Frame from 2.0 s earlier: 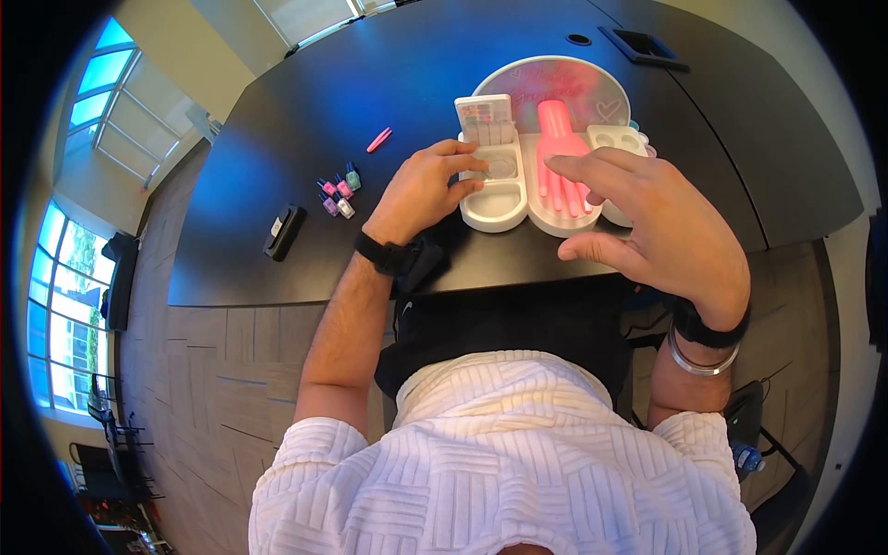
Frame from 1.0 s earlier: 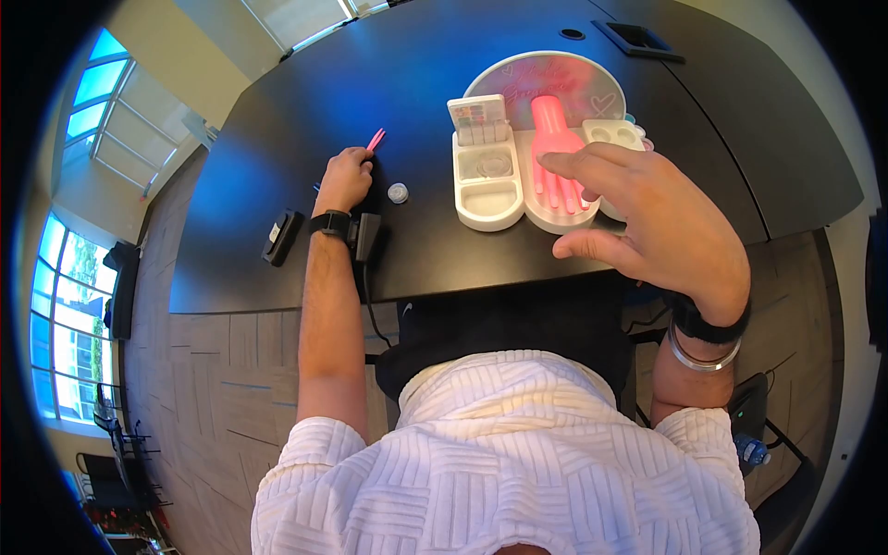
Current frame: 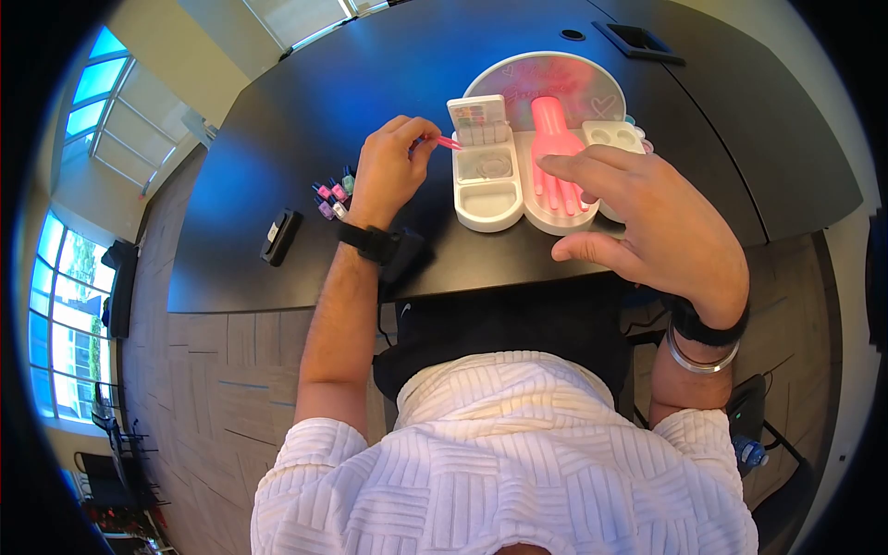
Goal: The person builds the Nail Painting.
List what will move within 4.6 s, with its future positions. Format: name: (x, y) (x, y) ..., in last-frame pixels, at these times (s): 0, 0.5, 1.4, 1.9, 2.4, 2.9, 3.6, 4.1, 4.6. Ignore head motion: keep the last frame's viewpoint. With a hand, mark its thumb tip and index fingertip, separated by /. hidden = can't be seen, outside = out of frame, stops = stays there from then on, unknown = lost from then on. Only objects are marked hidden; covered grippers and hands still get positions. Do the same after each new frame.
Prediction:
silver glitter jar: hidden hidden (400, 193) (418, 173) (469, 196) (502, 192) (645, 175) (638, 177) (637, 177)
left hand: (432, 135)/(433, 130) (431, 133)/(433, 127) (400, 190)/(398, 165) (420, 182)/(421, 158) (471, 215)/(486, 159) (484, 211)/(492, 163) (415, 174)/(400, 139) (307, 141)/(297, 124) (315, 180)/(306, 162)
right hand: (560, 256)/(552, 163) (560, 258)/(552, 162) (561, 257)/(553, 163) (560, 251)/(542, 172) (494, 234)/(476, 202) (510, 218)/(522, 192) (647, 189)/(645, 166) (643, 186)/(640, 167) (641, 178)/(638, 165)

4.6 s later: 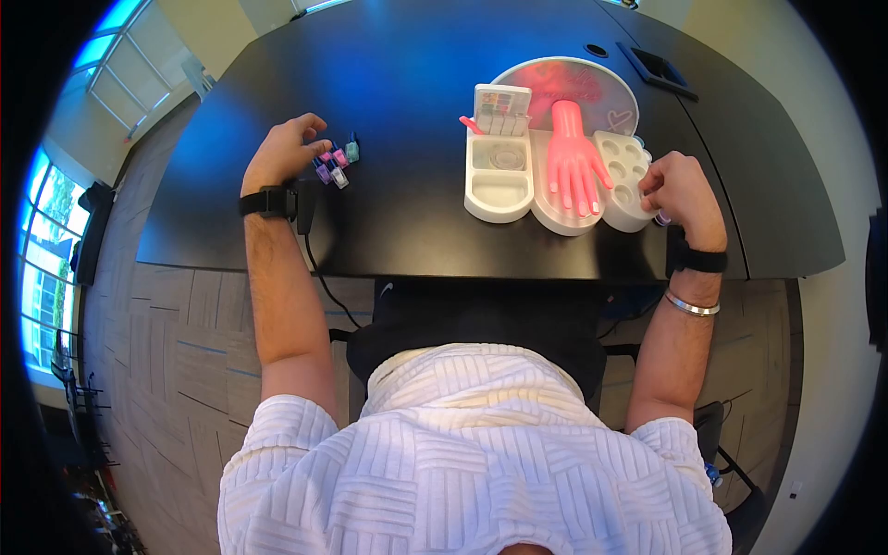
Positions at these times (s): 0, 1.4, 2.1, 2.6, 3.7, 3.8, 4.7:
silver glitter jar: (645, 197) (596, 179) stops
purple glitter jar: (663, 219) (663, 219) (663, 219) (637, 166) (545, 136) stops
left hand: (325, 139)/(318, 119) (403, 124)/(403, 90) (307, 87)/(299, 71) (330, 75)/(313, 87) (295, 96)/(283, 101) (299, 95)/(286, 101) (304, 95)/(282, 103)
right hand: (650, 199)/(650, 186) (603, 176)/(602, 155) (663, 203)/(665, 181) (637, 175)/(643, 160) (556, 135)/(562, 129) (557, 133)/(564, 125) (651, 138)/(654, 121)

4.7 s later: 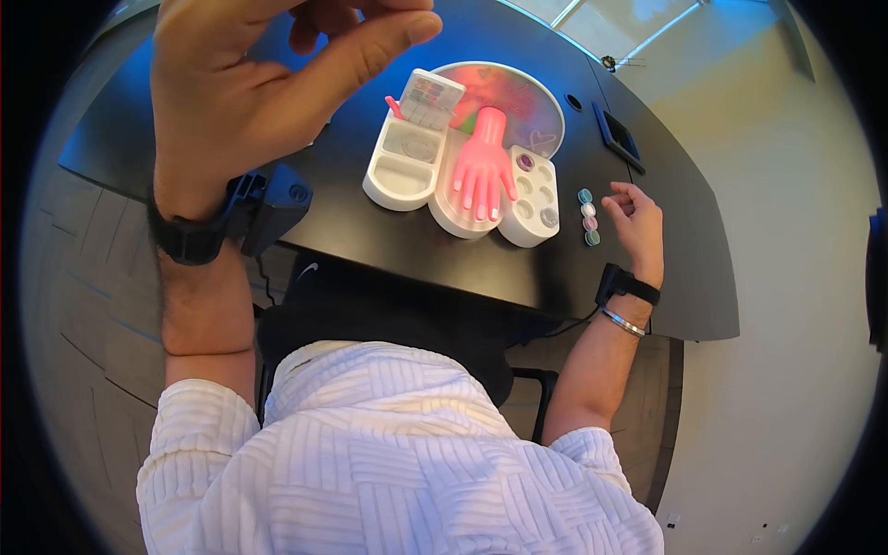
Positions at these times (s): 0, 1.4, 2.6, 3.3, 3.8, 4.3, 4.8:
green glitter jar: (592, 237) (556, 187) (529, 184) stops
left hand: (409, 27)/(381, 20) (462, 49)/(438, 37) (492, 148)/(499, 143) (485, 183)/(484, 167) (485, 182)/(484, 166) unknown
right hand: (606, 197)/(613, 183) (559, 194)/(566, 184) (598, 198)/(600, 186) (584, 223)/(592, 202) (584, 220)/(590, 213) (582, 217)/(587, 216) (550, 217)/(557, 202)

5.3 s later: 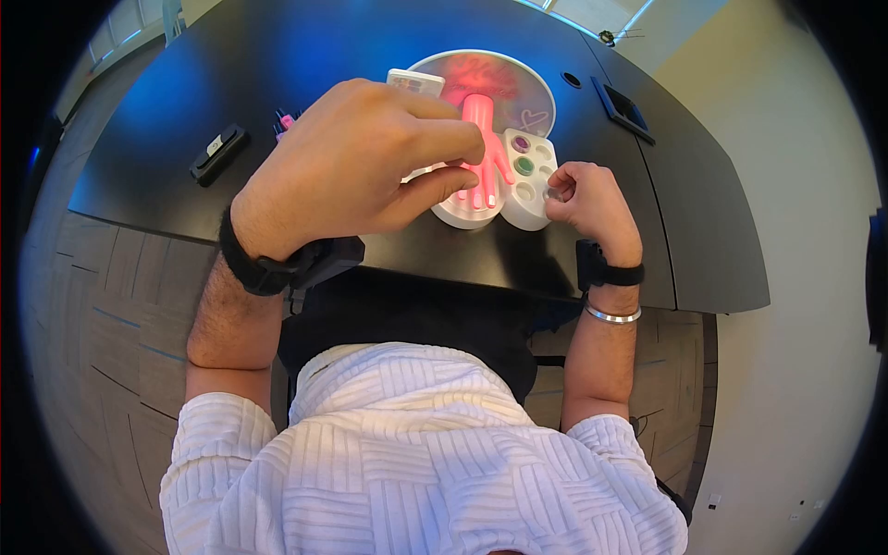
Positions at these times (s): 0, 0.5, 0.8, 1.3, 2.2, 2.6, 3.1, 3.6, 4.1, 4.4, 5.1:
silver glitter jar: (551, 194) (530, 188) (525, 190) (526, 190) (535, 191) stops
white glitter jar: hidden hidden hidden hidden (589, 197) (571, 185) (551, 194) stops
pink glitter jar: (597, 215) (597, 215) (597, 215) (597, 215) (597, 215) (597, 215) (597, 215) (597, 215) (597, 215) (599, 212) (551, 155)
right hand: (552, 200)/(557, 183) (529, 189)/(534, 179) (527, 189)/(530, 180) (530, 191)/(532, 182) (586, 198)/(594, 191) (573, 188)/(579, 179) (556, 200)/(555, 182) (578, 191)/(581, 177) (602, 211)/(607, 190) (595, 212)/(601, 199) (553, 156)/(557, 147)

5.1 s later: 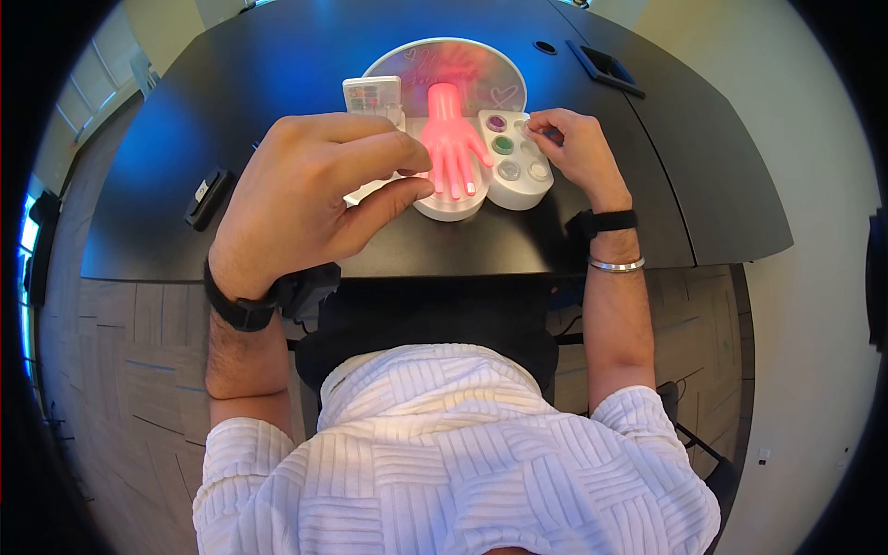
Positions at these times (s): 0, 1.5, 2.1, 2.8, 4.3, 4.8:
teal glitter jar: (581, 138) (581, 138) (581, 138) (562, 142) (531, 143) (531, 143)
left hand: (410, 184)/(411, 159) (411, 186)/(411, 164) (414, 187)/(407, 168) (405, 181)/(401, 160) (260, 86)/(252, 81) (265, 137)/(253, 122)
right hand: (531, 128)/(533, 119) (543, 133)/(519, 121) (592, 131)/(584, 110) (562, 148)/(561, 132) (544, 132)/(550, 120) (557, 153)/(569, 142)

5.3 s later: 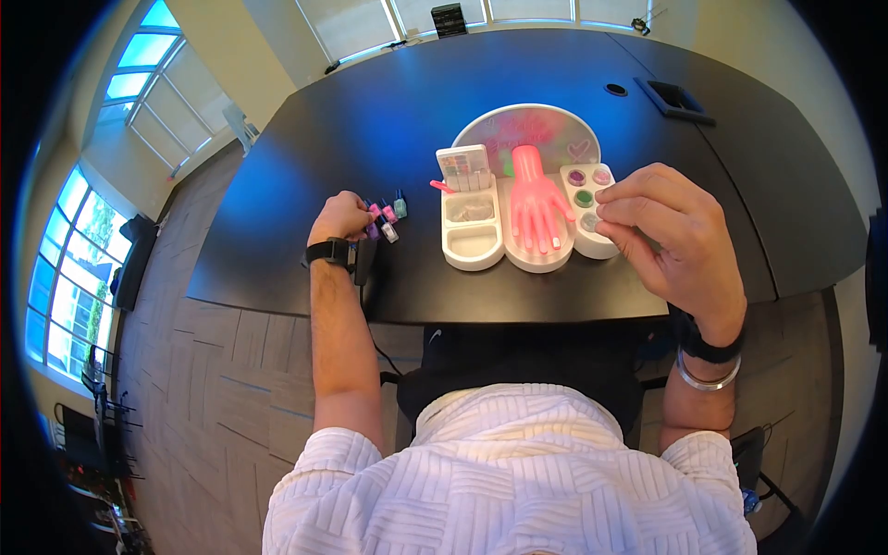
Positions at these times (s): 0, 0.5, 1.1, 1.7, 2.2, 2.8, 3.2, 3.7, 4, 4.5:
purple nail polish bottle: (370, 228) (380, 222) (459, 232) (455, 235) stops
magenta nail polish bottle: (373, 210) hidden hidden hidden hidden (375, 211) (372, 212) (386, 184) (455, 211) (465, 234)
left hand: (372, 213)/(364, 210) (375, 212)/(369, 204) (452, 227)/(448, 212) (447, 228)/(441, 217) (401, 189)/(389, 182) (368, 198)/(373, 196) (361, 208)/(368, 200) (376, 182)/(381, 166) (444, 206)/(457, 189) (459, 225)/(471, 207)
right hand: (604, 222)/(613, 211) (608, 230)/(612, 218) (607, 233)/(612, 221) (602, 233)/(607, 219) (598, 227)/(609, 219) (593, 230)/(603, 222) stops

